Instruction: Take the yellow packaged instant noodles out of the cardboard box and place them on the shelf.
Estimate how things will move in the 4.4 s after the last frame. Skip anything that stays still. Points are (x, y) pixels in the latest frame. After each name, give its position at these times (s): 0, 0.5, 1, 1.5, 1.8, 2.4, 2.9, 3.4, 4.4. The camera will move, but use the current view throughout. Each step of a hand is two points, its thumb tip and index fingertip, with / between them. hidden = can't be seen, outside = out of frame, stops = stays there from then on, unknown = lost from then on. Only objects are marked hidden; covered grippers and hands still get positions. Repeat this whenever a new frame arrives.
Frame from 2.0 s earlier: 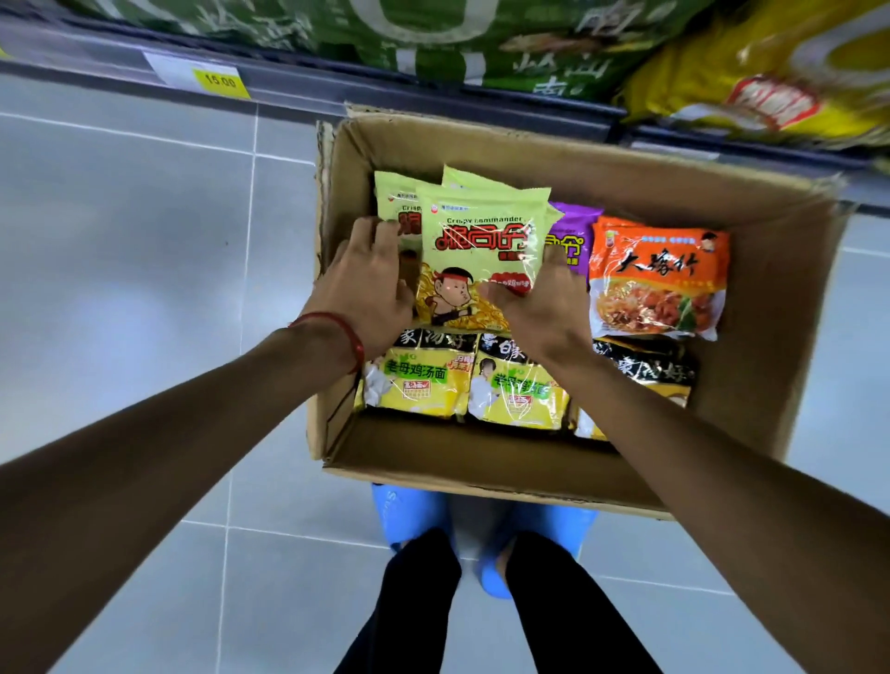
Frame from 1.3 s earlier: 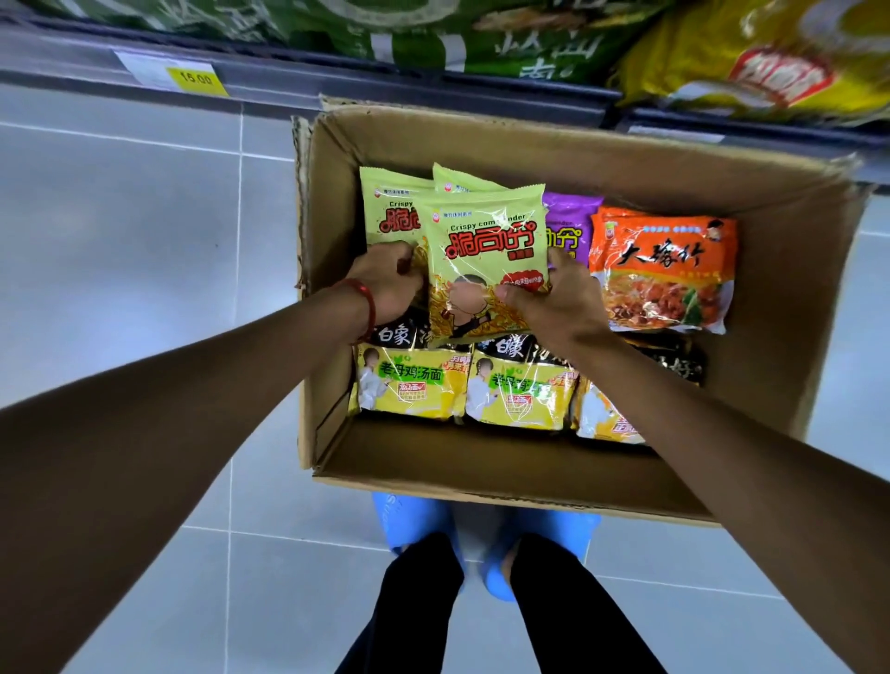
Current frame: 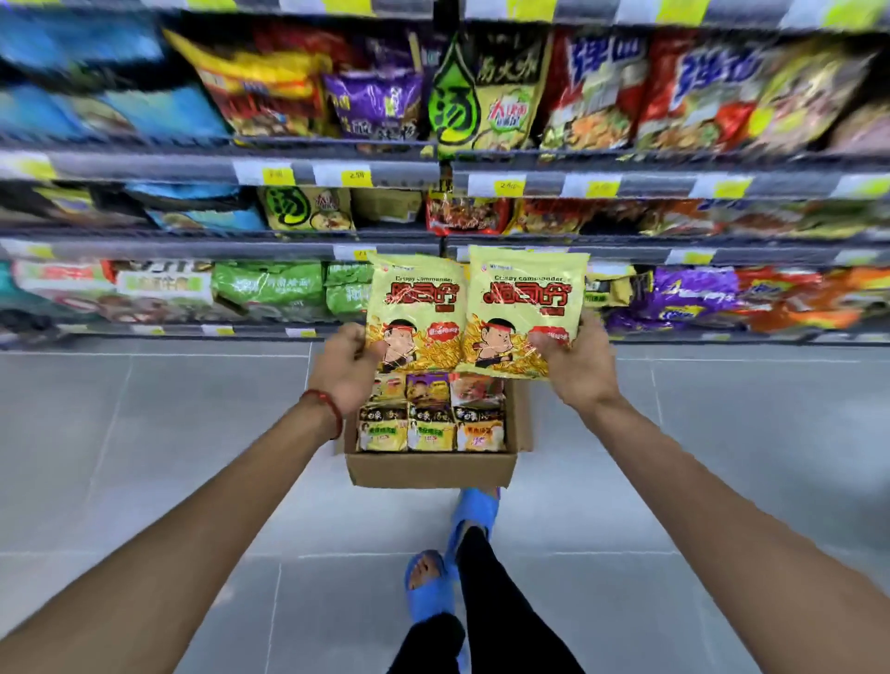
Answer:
yellow instant noodle packet: (523, 313) outside hidden hidden hidden hidden hidden hidden hidden
yellow instant noodle packet: (414, 314) (671, 57) hidden hidden hidden hidden hidden hidden hidden
left hand: (382, 344)/(368, 358) (546, 139)/(533, 156) outside unknown
right hand: (526, 334)/(550, 321) outside outside unknown

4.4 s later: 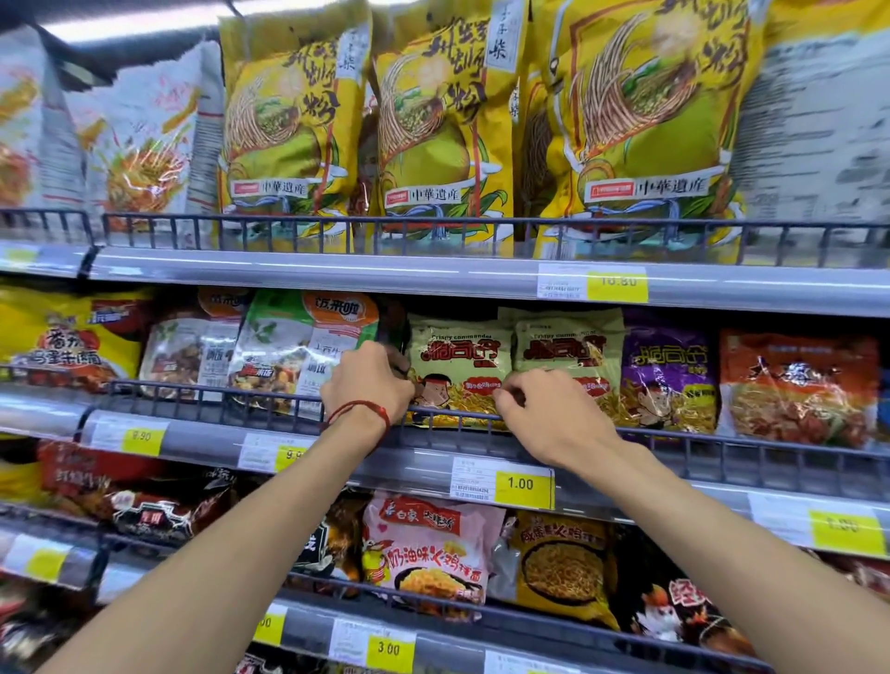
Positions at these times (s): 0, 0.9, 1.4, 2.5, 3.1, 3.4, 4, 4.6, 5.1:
left hand: (417, 383)/(406, 373) (281, 595)/(306, 580) outside outside outside outside outside outside outside
right hand: (499, 384)/(499, 398) (344, 610)/(348, 616) outside outside outside outside outside outside outside

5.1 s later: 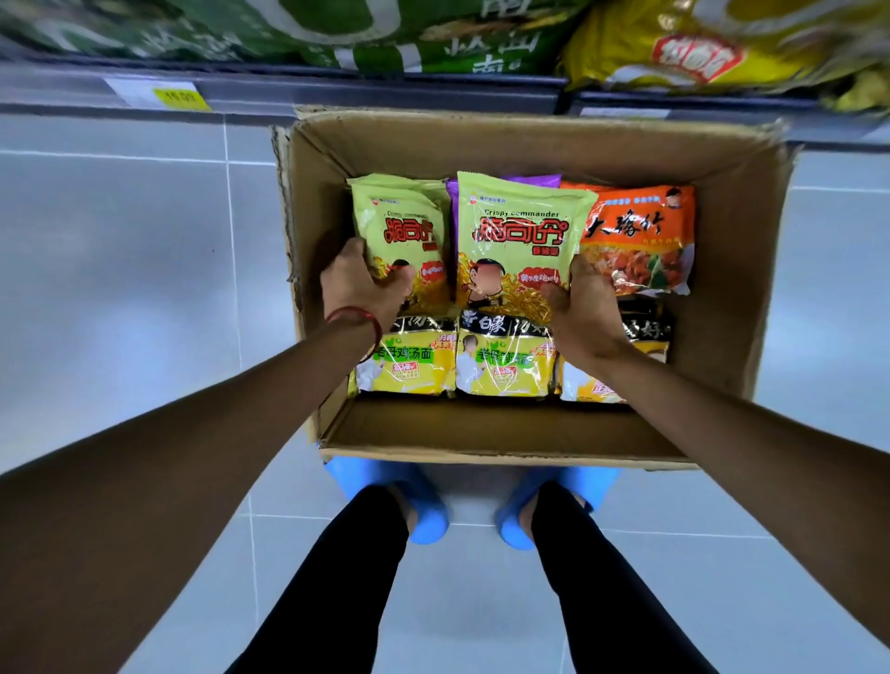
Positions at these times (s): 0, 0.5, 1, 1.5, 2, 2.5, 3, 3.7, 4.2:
yellow instant noodle packet: (517, 247) (851, 259) hidden hidden hidden hidden hidden hidden hidden
yellow instant noodle packet: (402, 247) (513, 293) hidden hidden hidden hidden hidden hidden hidden
left hand: (411, 264)/(378, 268) (473, 368)/(392, 327) unknown
right hand: (554, 286)/(563, 270) outside unknown

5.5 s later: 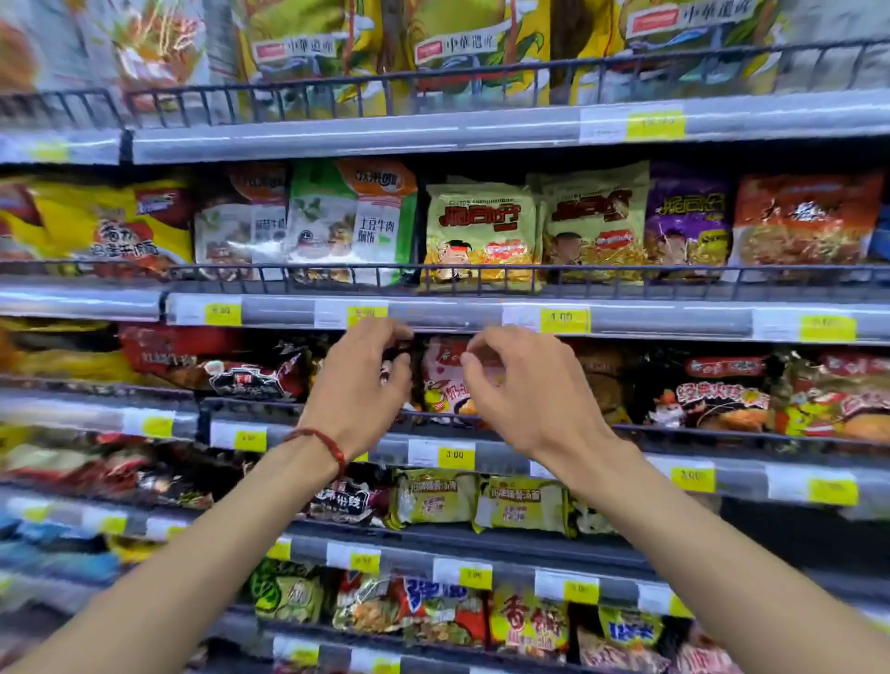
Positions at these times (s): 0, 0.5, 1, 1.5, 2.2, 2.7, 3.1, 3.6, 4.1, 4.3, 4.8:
left hand: (403, 356)/(410, 338) (204, 602)/(223, 577) outside outside outside outside outside outside outside outside outside
right hand: (467, 352)/(472, 362) (246, 614)/(266, 602) outside outside outside outside outside outside outside outside outside

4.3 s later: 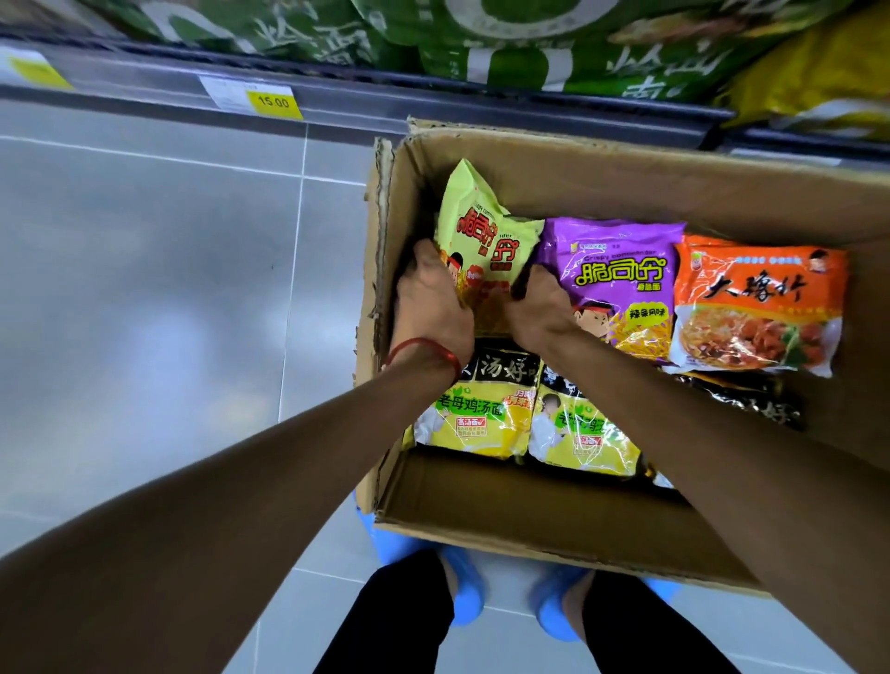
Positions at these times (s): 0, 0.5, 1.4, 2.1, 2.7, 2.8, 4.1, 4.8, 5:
yellow instant noodle packet: (469, 232) (469, 273) hidden hidden hidden hidden hidden hidden hidden
yellow instant noodle packet: (508, 267) (545, 286) hidden hidden hidden hidden hidden hidden hidden
left hand: (440, 298)/(434, 254) (436, 322)/(432, 311) unknown
right hand: (495, 294)/(517, 285) (553, 313)/(579, 300) unknown

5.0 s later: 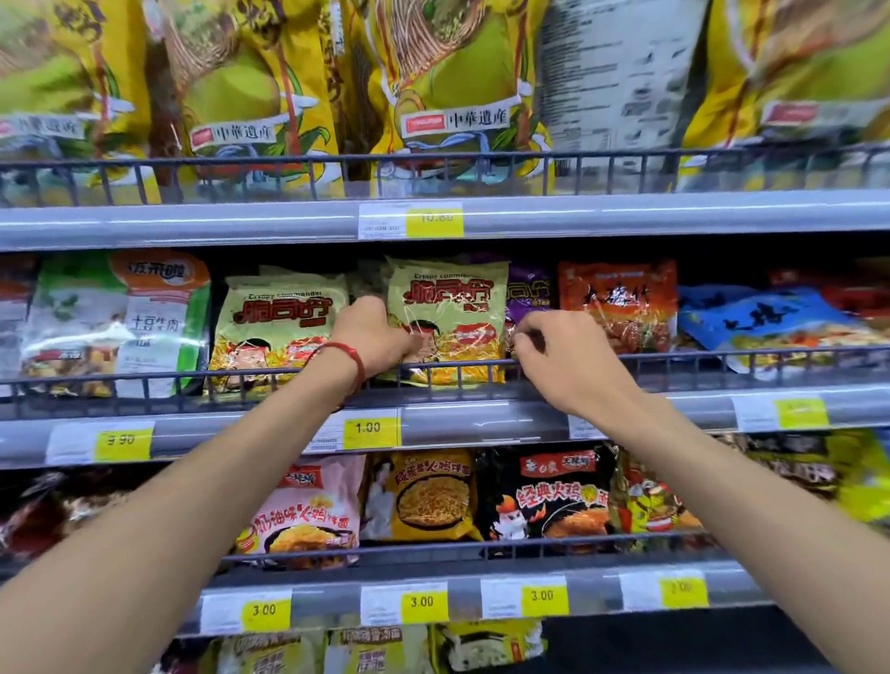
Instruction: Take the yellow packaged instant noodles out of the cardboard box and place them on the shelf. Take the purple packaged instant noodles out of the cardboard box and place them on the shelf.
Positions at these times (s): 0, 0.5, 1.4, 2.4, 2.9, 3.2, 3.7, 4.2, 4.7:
yellow instant noodle packet: (446, 320) (437, 323) (384, 374) hidden hidden hidden hidden hidden hidden
left hand: (428, 336)/(392, 339) (403, 340)/(375, 319) outside/(316, 673) outside outside outside outside outside outside
right hand: (523, 330)/(517, 346) (503, 338)/(502, 349) outside outside outside outside outside outside outside

